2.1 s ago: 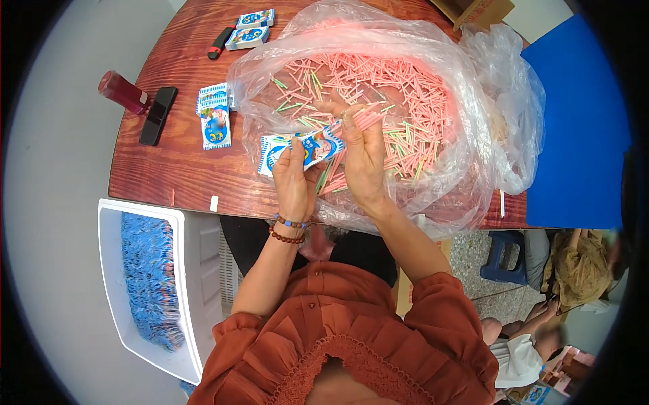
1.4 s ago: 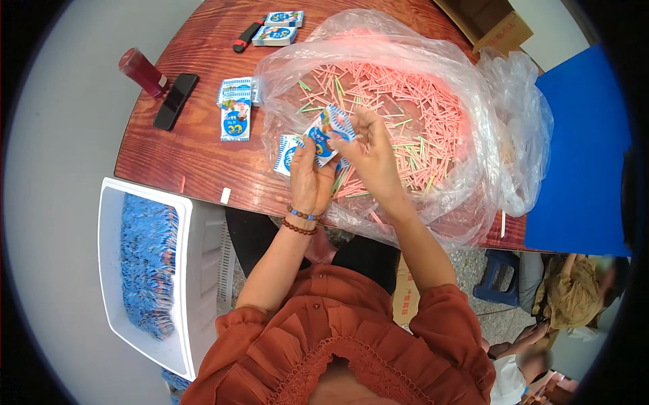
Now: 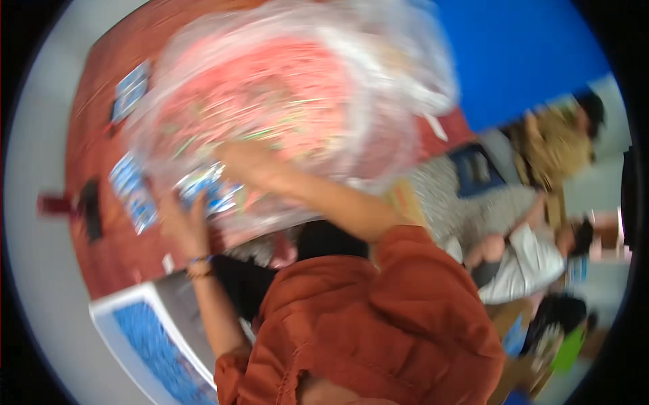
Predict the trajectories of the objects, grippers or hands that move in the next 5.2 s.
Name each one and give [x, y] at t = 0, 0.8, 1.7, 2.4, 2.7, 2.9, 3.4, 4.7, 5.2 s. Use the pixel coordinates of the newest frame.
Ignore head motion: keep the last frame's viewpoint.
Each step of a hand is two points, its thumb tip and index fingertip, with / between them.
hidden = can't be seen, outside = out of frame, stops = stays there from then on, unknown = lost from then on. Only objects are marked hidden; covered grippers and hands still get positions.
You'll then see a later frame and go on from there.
blue and white candy packet: [207, 189] [205, 195] [215, 192] [218, 186] [212, 195] [212, 199] [216, 207] stops
bunch of pink candy straws: hidden hidden hidden hidden hidden hidden hidden [227, 87] [241, 75]
left hand: [198, 192]/[181, 191] [183, 193]/[182, 188] [187, 196]/[192, 189] [188, 190]/[201, 186] [183, 200]/[195, 192] [186, 202]/[196, 194] [183, 211]/[192, 201] [189, 209]/[194, 198] [189, 208]/[197, 197]
right hand: [229, 173]/[228, 162] [211, 183]/[208, 175] [214, 181]/[209, 178] [229, 207]/[214, 193] [230, 165]/[218, 164] [203, 85]/[200, 79] [195, 79]/[198, 79] [226, 101]/[234, 95] [231, 77]/[225, 85]

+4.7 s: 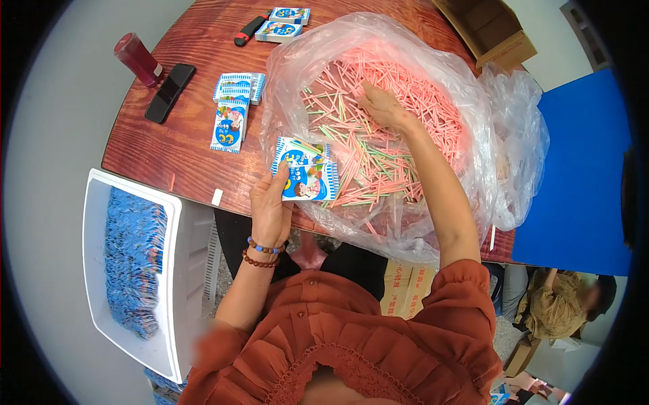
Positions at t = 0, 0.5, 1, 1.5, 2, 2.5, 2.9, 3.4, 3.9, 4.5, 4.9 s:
blue and white candy packet: [305, 182] [307, 182] [321, 162] [323, 163] [319, 163] [299, 146] [235, 136] [225, 133] stops
blue and white candy packet: [300, 155] [300, 155] [300, 155] [300, 155] [300, 155] [300, 155] [300, 155] [300, 155] [300, 155] [302, 162] [298, 173]
bunch of pink candy straws: [367, 89] [394, 93] [401, 123] [382, 148] hidden hidden hidden hidden hidden hidden hidden
left hand: [282, 167]/[292, 161] [283, 167]/[295, 162] [296, 151]/[310, 151] [296, 152]/[315, 148] [296, 151]/[314, 144] [274, 147]/[288, 136] [222, 141]/[228, 137] [238, 145]/[219, 129] [299, 160]/[278, 146] [282, 150]/[273, 135] [281, 159]/[280, 152]
right hand: [360, 101]/[366, 99] [386, 88]/[376, 90] [401, 114]/[394, 110] [381, 139]/[376, 130] [355, 145]/[341, 123] [313, 148]/[313, 130] [249, 126]/[251, 125] [305, 140]/[308, 126] [317, 174]/[327, 154] [312, 157]/[316, 138] [311, 167]/[310, 165]

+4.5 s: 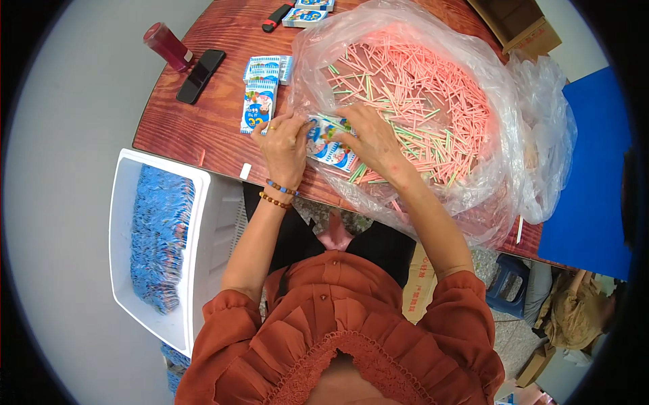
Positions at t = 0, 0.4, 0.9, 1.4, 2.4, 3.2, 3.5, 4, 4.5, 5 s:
blue and white candy packet: [328, 137] [323, 145] [329, 149] [332, 150] [335, 153] [335, 155] [343, 154] [347, 155] [356, 134] [355, 138]
bunch of pink and green candy straws: hidden hidden hidden hidden hidden [400, 85] [415, 81] [424, 91] [421, 107] [400, 116]
left hand: [309, 127]/[300, 112] [308, 134]/[307, 128] [318, 141]/[320, 138] [317, 142]/[320, 138] [309, 143]/[323, 148] [313, 145]/[324, 149] [319, 144]/[330, 145] [325, 143]/[336, 141] [328, 127]/[343, 131] [328, 129]/[346, 130]
right hand: [339, 134]/[343, 115] [337, 143]/[336, 141] [343, 143]/[344, 142] [343, 145]/[340, 143] [421, 104]/[412, 83] [406, 95]/[405, 88] [409, 87]/[410, 88] [420, 81]/[412, 81] [424, 95]/[399, 99] [400, 106]/[382, 107]

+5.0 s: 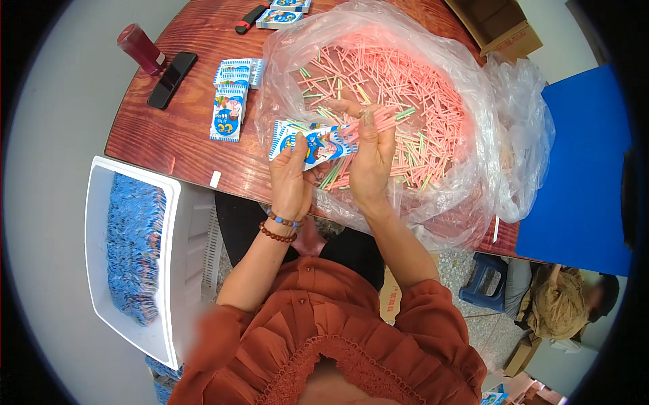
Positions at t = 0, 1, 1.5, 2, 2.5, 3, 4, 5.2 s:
blue and white candy packet: [326, 145] [328, 137] [288, 128] [228, 119] [224, 126] stops
blue and white candy packet: [286, 139] [286, 139] [286, 139] [286, 139] [286, 139] [302, 151] [315, 153] [319, 146]
left hand: [299, 135]/[317, 136] [302, 131]/[321, 124] [277, 135]/[284, 124] [230, 136]/[199, 122] [272, 145]/[256, 130] [297, 151]/[281, 130] [292, 142]/[293, 135] [287, 137]/[300, 141]
right hand: [373, 112]/[354, 113] [359, 122]/[356, 91] [307, 125]/[302, 118] [240, 108]/[247, 105] [323, 152]/[333, 137] [320, 144]/[327, 134] [322, 146]/[320, 144] [349, 158]/[340, 156]

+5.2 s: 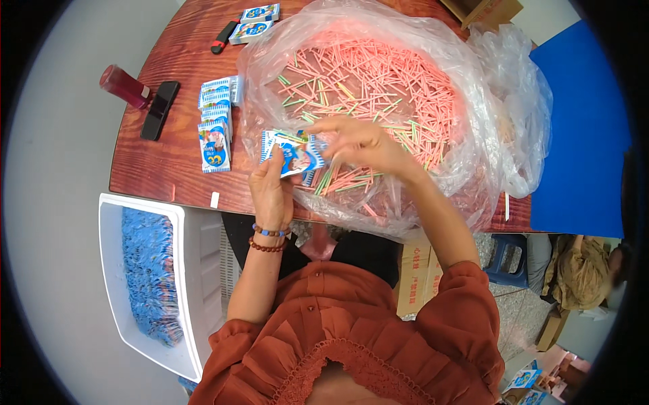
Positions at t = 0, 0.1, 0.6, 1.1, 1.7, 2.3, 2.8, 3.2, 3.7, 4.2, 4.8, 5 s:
blue and white candy packet: [298, 157] [290, 160] [292, 162] [292, 165] [314, 143] [314, 146] [318, 147] [303, 139] [237, 153] [209, 160] stops
blue and white candy packet: [274, 143] [274, 143] [274, 143] [274, 143] [274, 143] [274, 143] [274, 143] [274, 143] [274, 143] [274, 143] [289, 159] [288, 158]
bunch of pink candy straws: hidden hidden hidden [386, 60] [377, 103] hidden hidden hidden hidden hidden hidden hidden
left hand: [276, 149]/[289, 151] [270, 152]/[283, 153] [275, 158]/[288, 158] [274, 158]/[287, 158] [292, 139]/[307, 141] [295, 140]/[312, 138] [298, 138]/[316, 136] [283, 138]/[296, 129] [234, 156]/[235, 146] [238, 166]/[221, 157] [284, 153]/[273, 154] [281, 153]/[273, 151]
right hand: [337, 161]/[328, 160] [353, 93]/[348, 96] [370, 54]/[373, 54] [376, 64]/[384, 67] [371, 94]/[344, 105] [342, 124]/[326, 109] [340, 122]/[332, 89] [309, 153]/[315, 104] [254, 143]/[252, 141] [284, 123]/[284, 115] [313, 155]/[325, 140] [311, 149]/[321, 136]

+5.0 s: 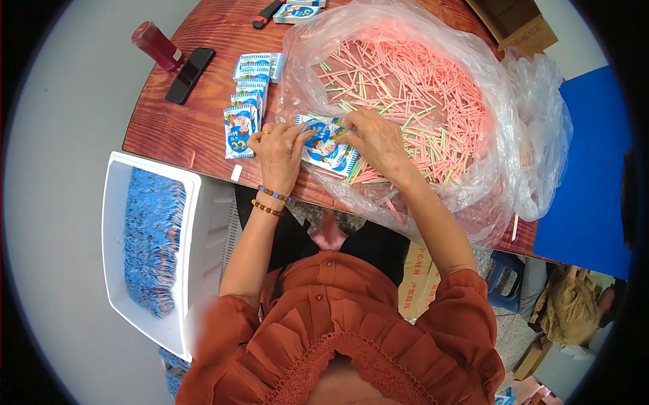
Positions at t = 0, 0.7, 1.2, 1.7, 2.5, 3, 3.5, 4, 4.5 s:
blue and white candy packet: [326, 141] [323, 138] [331, 141] [347, 149] [332, 149] [330, 146] [327, 147] [329, 142] [335, 132]
bunch of pink candy straws: hidden hidden hidden hidden hidden hidden [426, 67] [424, 77] [413, 101]
left hand: [311, 136]/[303, 133] [311, 135]/[312, 129] [309, 135]/[316, 130] [318, 137]/[328, 139] [303, 140]/[321, 149] [309, 140]/[325, 145] [307, 141]/[322, 144] [310, 136]/[327, 142] [305, 127]/[325, 136]
right hand: [342, 138]/[353, 126] [340, 136]/[338, 130] [346, 138]/[343, 138] [348, 168]/[340, 152] [415, 82]/[418, 80] [410, 71]/[412, 68] [417, 70]/[414, 72] [422, 69]/[407, 72] [411, 94]/[394, 90]

